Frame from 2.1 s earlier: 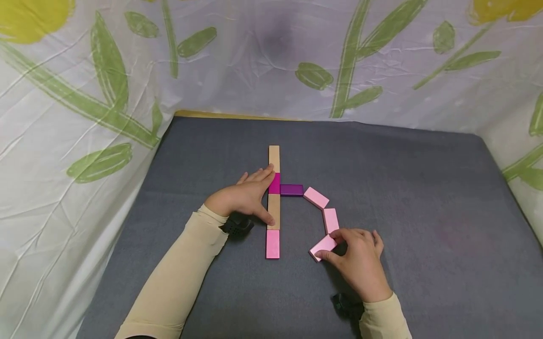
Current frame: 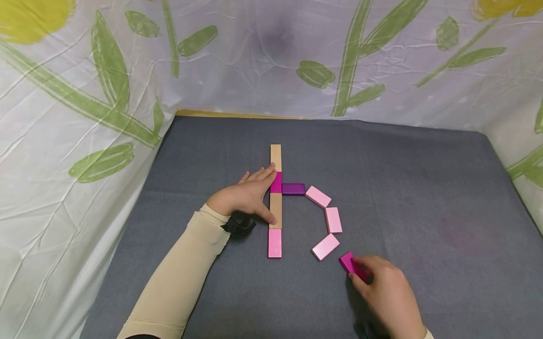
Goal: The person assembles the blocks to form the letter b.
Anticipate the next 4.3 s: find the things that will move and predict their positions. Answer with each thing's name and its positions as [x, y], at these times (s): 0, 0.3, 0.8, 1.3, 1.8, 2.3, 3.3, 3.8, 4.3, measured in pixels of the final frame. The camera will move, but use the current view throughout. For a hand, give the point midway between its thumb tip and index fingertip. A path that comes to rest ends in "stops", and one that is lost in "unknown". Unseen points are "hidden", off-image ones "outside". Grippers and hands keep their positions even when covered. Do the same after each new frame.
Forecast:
magenta rectangular block: [353, 266] [341, 274] [315, 285] [298, 276] [292, 264] [289, 255] [289, 251] [295, 251] [295, 251]
right hand: [347, 267] [339, 279] [314, 290] [300, 280] [293, 267] [291, 259] [289, 254] [310, 238] [314, 253]

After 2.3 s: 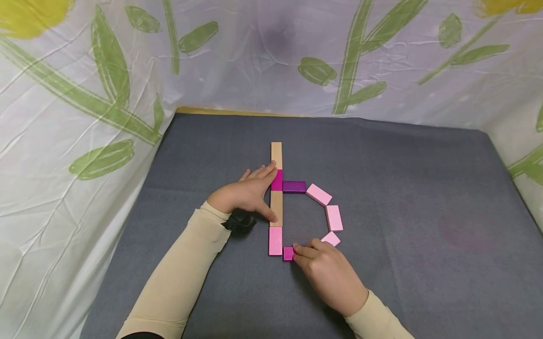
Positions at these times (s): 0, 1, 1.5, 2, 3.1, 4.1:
right hand: [291, 256] [289, 252] [311, 236] [315, 251] [328, 224] [329, 214]

